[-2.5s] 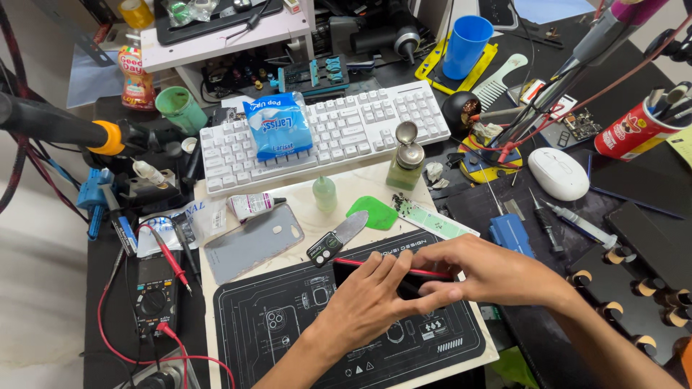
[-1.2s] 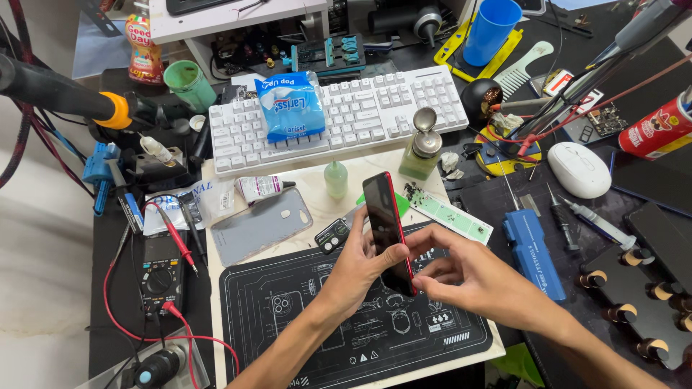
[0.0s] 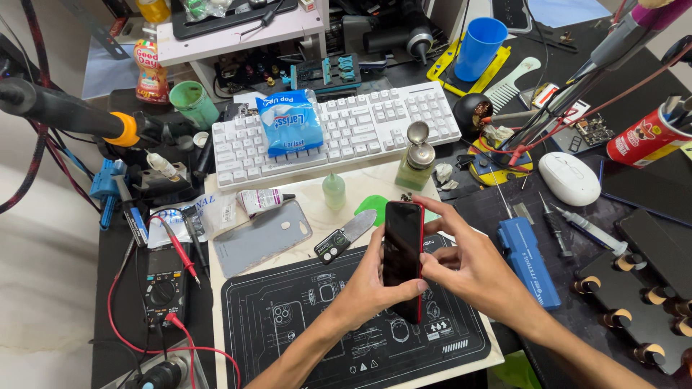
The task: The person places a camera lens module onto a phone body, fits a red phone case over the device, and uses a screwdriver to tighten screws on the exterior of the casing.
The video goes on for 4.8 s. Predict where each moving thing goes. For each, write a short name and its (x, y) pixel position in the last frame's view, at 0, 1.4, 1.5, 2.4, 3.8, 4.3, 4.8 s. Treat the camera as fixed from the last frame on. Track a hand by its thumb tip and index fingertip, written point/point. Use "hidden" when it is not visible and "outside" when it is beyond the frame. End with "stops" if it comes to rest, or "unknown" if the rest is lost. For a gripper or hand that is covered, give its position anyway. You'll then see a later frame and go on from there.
smartphone with red casing: (403, 259) (391, 252) (388, 251) (390, 249) (383, 253) (381, 251) (369, 268)
left hand: (424, 288)/(406, 219) (406, 280)/(381, 203) (397, 282)/(377, 203) (395, 271)/(380, 199) (370, 284)/(397, 202) (370, 283)/(393, 202) (335, 291)/(405, 214)
right hand: (424, 263)/(415, 196) (425, 294)/(401, 234) (425, 317)/(394, 241) (424, 310)/(392, 237) (388, 333)/(400, 241) (410, 317)/(400, 239) (402, 379)/(398, 258)

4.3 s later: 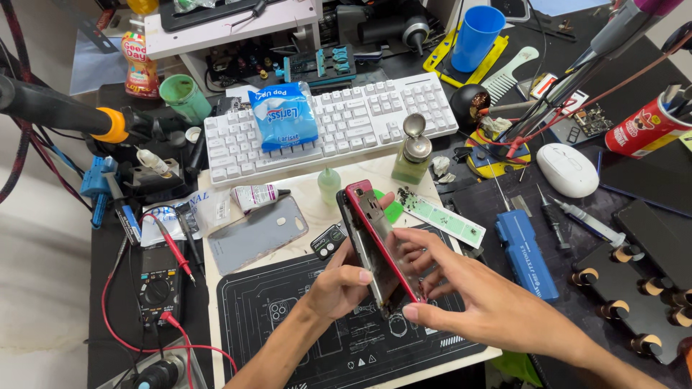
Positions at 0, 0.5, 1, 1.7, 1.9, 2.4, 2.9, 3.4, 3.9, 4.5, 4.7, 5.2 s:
smartphone with red casing: (377, 249) (365, 266) (362, 295) (413, 271) (429, 273) (424, 266) (420, 267) (416, 271) (419, 268) (443, 278) (488, 281) (628, 294)
flat black phone screen: (655, 239) (655, 239) (655, 239) (655, 239) (655, 239) (655, 239) (655, 239) (655, 239) (655, 239) (655, 239) (655, 239) (686, 243)
left hand: (366, 281)/(389, 198) (331, 290)/(401, 210) (322, 319)/(419, 241) (403, 320)/(415, 217) (412, 313)/(422, 217) (394, 300)/(420, 221) (392, 301)/(415, 221) (385, 307)/(413, 229) (392, 303)/(416, 224) (433, 306)/(448, 236) (480, 295)/(515, 253) (626, 307)/(667, 276)
right hand: (407, 315)/(396, 235) (399, 377)/(394, 255) (441, 333)/(431, 309) (459, 233)/(436, 205) (453, 245)/(431, 223) (459, 248)/(437, 239) (452, 242)/(430, 235) (447, 247)/(429, 243) (444, 238)/(427, 236) (553, 181)/(574, 199) outside (689, 285)/outside

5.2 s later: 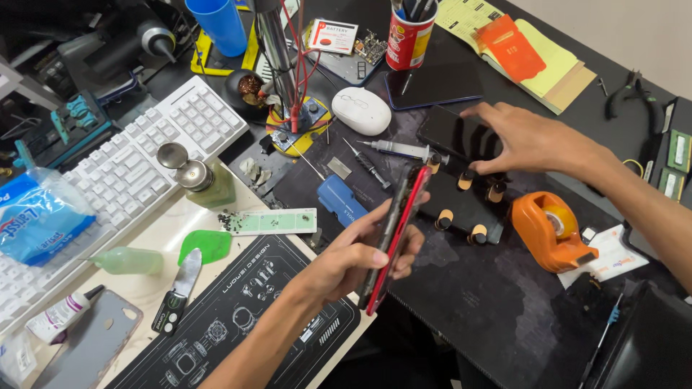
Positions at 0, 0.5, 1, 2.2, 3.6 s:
smartphone with red casing: (394, 238) (379, 215) (365, 208) (364, 212) (311, 195)
flat black phone screen: (460, 136) (507, 127) (493, 116) hidden hidden
black clamp fixture with knobs: (463, 201) (463, 201) (463, 201) (475, 151) (460, 143)
clear syringe: (399, 149) (399, 149) (399, 149) (399, 149) (426, 107)
left hand: (381, 262)/(425, 195) (365, 232)/(411, 179) (350, 227)/(393, 171) (343, 231)/(397, 177) (287, 209)/(344, 159)
right hand: (472, 172)/(471, 116) (515, 152)/(519, 98) (481, 155)/(482, 106) (466, 178)/(467, 95) (447, 135)/(445, 107)

